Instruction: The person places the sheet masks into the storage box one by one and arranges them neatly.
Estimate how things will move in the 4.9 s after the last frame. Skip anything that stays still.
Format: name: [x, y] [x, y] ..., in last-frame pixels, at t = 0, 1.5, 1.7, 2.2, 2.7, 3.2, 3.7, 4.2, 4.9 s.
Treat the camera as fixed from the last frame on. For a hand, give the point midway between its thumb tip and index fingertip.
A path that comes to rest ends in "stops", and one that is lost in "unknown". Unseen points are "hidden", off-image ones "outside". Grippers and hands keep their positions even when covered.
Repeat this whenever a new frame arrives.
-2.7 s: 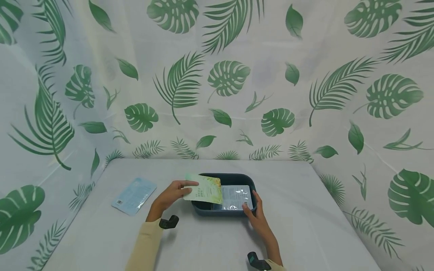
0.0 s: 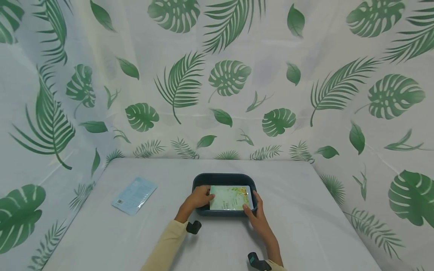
left hand: [220, 191] [221, 192] [223, 193] [224, 194] [222, 192] [199, 185] [148, 193] [138, 198] [131, 200]

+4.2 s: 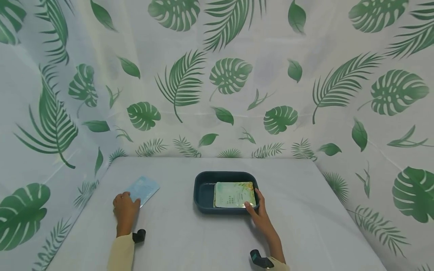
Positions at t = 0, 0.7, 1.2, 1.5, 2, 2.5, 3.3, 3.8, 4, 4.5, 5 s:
light blue sheet mask packet: [139, 193] [139, 197] [136, 196] [133, 194] [142, 192] [168, 190] [203, 186] [214, 190] [217, 190] [226, 194] [228, 195]
left hand: [141, 197] [134, 198] [132, 197] [130, 192] [138, 187] [164, 181] [201, 176] [214, 177] [214, 176] [216, 182] [221, 185]

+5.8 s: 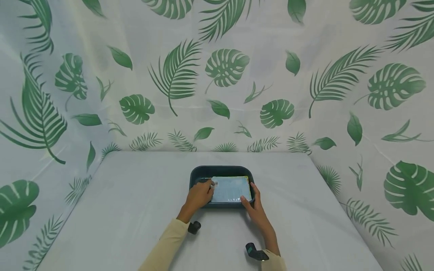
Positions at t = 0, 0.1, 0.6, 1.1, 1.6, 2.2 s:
dark teal storage box: [222, 187] [222, 187] [222, 187] [222, 187] [222, 188] [219, 174]
left hand: [221, 185] [221, 185] [223, 186] [221, 185] [212, 198] [207, 188]

